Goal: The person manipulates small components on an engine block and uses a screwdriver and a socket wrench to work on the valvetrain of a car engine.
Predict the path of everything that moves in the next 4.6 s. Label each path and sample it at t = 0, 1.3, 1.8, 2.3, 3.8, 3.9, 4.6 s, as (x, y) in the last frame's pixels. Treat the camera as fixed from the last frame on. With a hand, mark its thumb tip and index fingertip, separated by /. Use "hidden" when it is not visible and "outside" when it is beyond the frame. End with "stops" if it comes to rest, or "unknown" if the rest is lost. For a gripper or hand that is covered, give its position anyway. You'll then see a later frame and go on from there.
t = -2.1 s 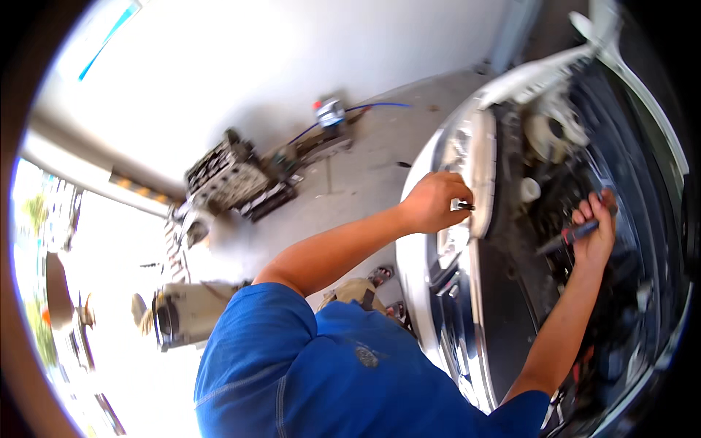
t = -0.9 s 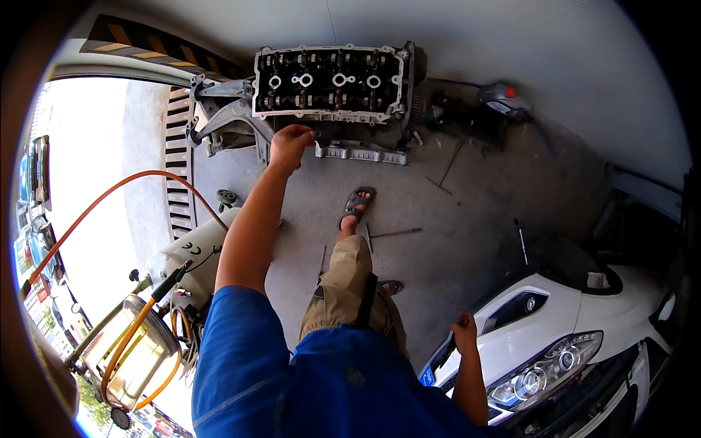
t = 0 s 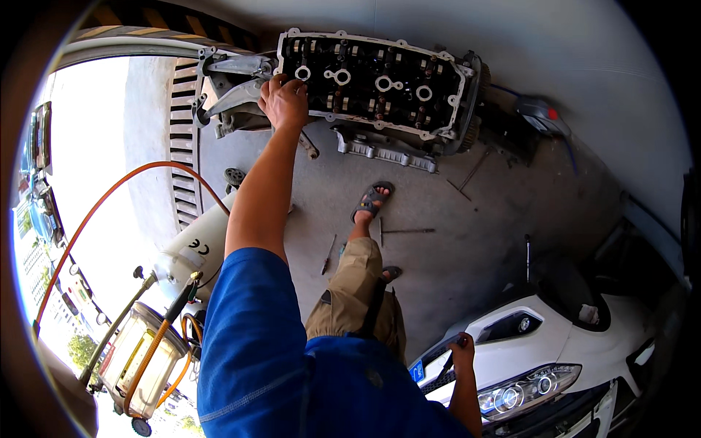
red-and-black handled pliers: (450, 359) (417, 365) (392, 369) (397, 364) (385, 374) (383, 376) (384, 412)
left hand: (302, 88)/(299, 83) (418, 92)/(419, 93) (416, 93)/(411, 84) (420, 93)/(417, 92) (390, 254)/(391, 244) (399, 257)/(400, 247) (466, 342)/(463, 338)
right hand: (448, 345)/(458, 333) (416, 354)/(426, 346) (396, 354)/(406, 346) (396, 352)/(407, 343) (397, 372)/(404, 375) (398, 373)/(405, 377) (400, 421)/(390, 418)

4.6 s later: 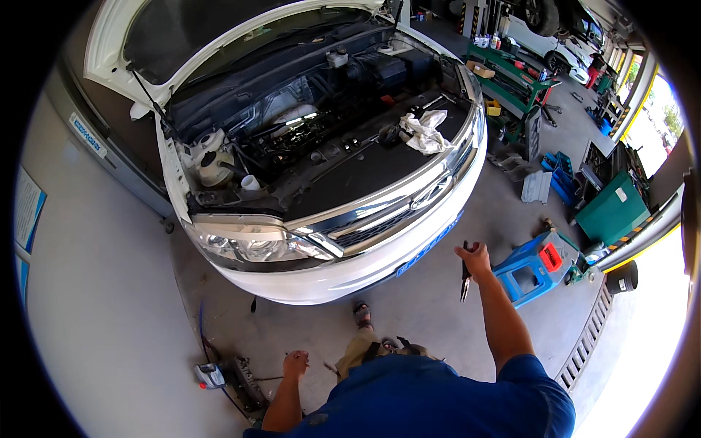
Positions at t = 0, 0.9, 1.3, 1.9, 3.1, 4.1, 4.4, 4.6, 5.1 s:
red-and-black handled pliers: (466, 277) (421, 122) (424, 132) (424, 132) (424, 132) (424, 132) (424, 132) (424, 132) hidden
small metal rocker arm with lifter: hidden hidden hidden hidden (439, 216) (324, 196) (309, 176) (298, 161) (298, 123)
left hand: (305, 353)/(307, 356) (315, 328)/(317, 332) (330, 328)/(328, 328) (385, 289)/(378, 292) (446, 227)/(438, 209) (325, 206)/(316, 186) (311, 182)/(301, 165) (299, 168)/(289, 152) (250, 144)/(246, 135)
right hand: (455, 249)/(471, 245) (416, 126)/(429, 115) (508, 242)/(510, 244) (550, 266)/(549, 268) (444, 216)/(438, 226) (325, 192)/(323, 203) (313, 177)/(314, 185) (301, 165)/(303, 169) (298, 125)/(302, 124)

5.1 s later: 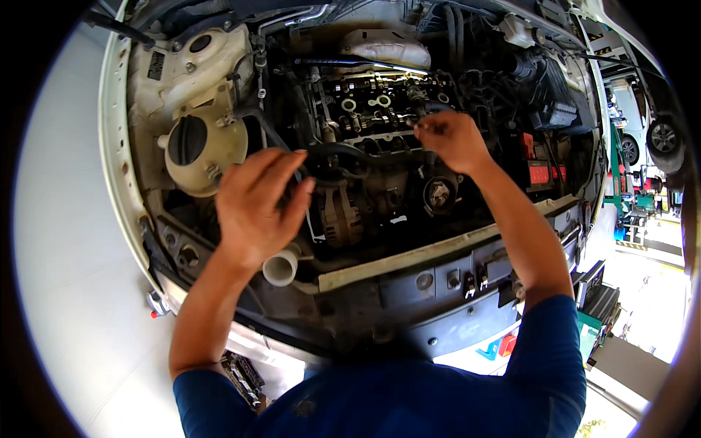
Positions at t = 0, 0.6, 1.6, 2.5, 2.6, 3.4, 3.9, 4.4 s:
left hand: (304, 186)/(300, 157) (257, 163)/(256, 146) (259, 167)/(257, 154) (268, 175)/(262, 163) (267, 175)/(262, 164) (275, 193)/(265, 182) (275, 195)/(269, 179) (344, 279)/(352, 258)
right hand: (415, 136)/(419, 131) (388, 110)/(380, 106) (382, 114)/(378, 108) (379, 115)/(383, 111) (378, 109)/(380, 107) (401, 62)/(412, 67) (477, 102)/(478, 97) (538, 352)/(540, 354)

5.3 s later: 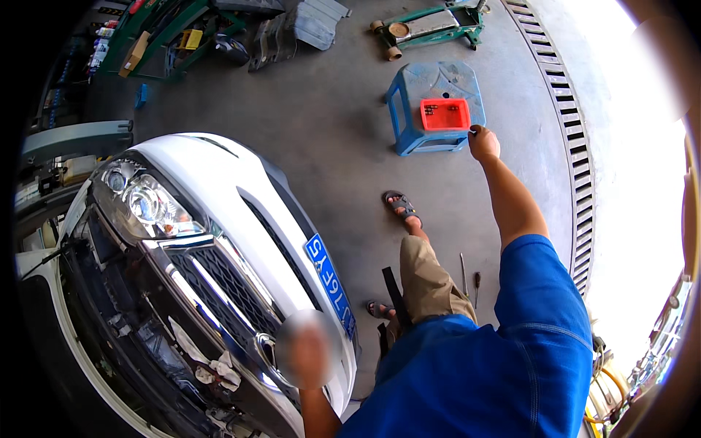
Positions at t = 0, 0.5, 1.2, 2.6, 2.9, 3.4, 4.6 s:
left hand: (311, 341)/(304, 330) (338, 314)/(332, 303) (300, 283)/(317, 280) (242, 436)/(240, 431) (235, 429)/(232, 428) (240, 434)/(239, 433) (241, 435)/(242, 432)
right hand: (470, 131)/(472, 130) (452, 112)/(452, 116) (313, 293)/(299, 286) (215, 416)/(212, 416) (195, 370)/(194, 368) (199, 356)/(201, 354) (204, 355)/(200, 352)

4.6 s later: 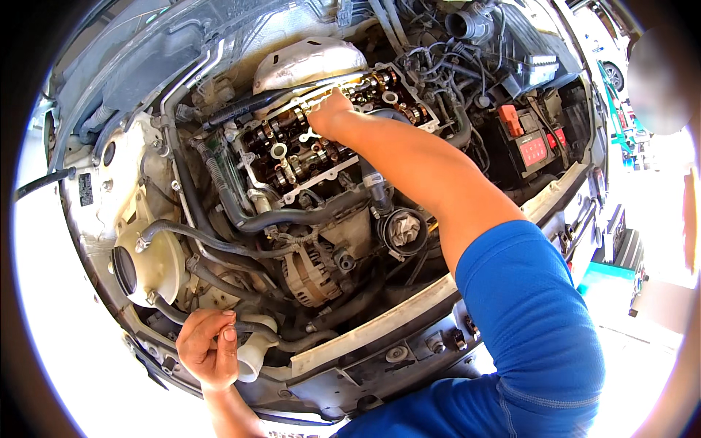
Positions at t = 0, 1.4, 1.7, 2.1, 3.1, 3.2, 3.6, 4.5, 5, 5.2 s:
ratchet socket wrench with extension: (590, 204) (590, 204) (590, 204) (590, 204) (590, 204) (590, 204) (589, 193) (627, 253) (624, 262) (620, 261)
left hand: (231, 327)/(225, 315) (284, 343)/(271, 314) (278, 335)/(267, 311) (267, 314)/(258, 288) (484, 384)/(490, 372) (500, 377)/(505, 365) (526, 365)/(528, 353) (527, 318)/(520, 315) (539, 321)/(523, 326) (542, 318)/(525, 324)
right hand: (325, 126)/(320, 114) (405, 84)/(404, 77) (522, 117)/(515, 108) (594, 308)/(596, 306) (594, 250)/(596, 238) (595, 229)/(598, 218) (590, 214)/(587, 205) (610, 268)/(611, 264) (611, 273)/(603, 278) (606, 272)/(600, 277)

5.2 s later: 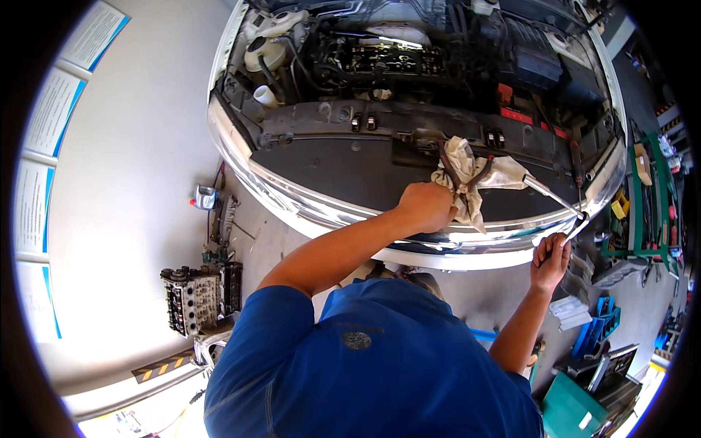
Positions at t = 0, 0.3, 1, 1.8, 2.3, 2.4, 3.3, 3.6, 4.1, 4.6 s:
red-and-black handled pliers: (462, 186) (464, 177) (334, 135) (274, 136) (274, 136) (274, 136) (274, 136) (274, 136) (274, 136) hidden
ratchet socket wrench with extension: (578, 216) (577, 212) (574, 194) (465, 171) (353, 179) (348, 186) (304, 186) (307, 189) (364, 191) (436, 29)
left hand: (454, 211)/(436, 210) (460, 193)/(445, 205) (328, 163)/(330, 174) (305, 168)/(302, 142) (336, 192)/(336, 181) (326, 188)/(332, 186) (293, 184)/(294, 173) (297, 185)/(298, 175) (350, 190)/(355, 201) (432, 47)/(430, 42)
right hand: (562, 237)/(555, 246) (567, 236)/(557, 242) (564, 218)/(553, 219) (459, 208)/(454, 216) (359, 204)/(369, 199) (349, 204)/(359, 198) (311, 193)/(298, 204) (308, 198)/(301, 207) (355, 204)/(364, 184) (437, 28)/(439, 19)

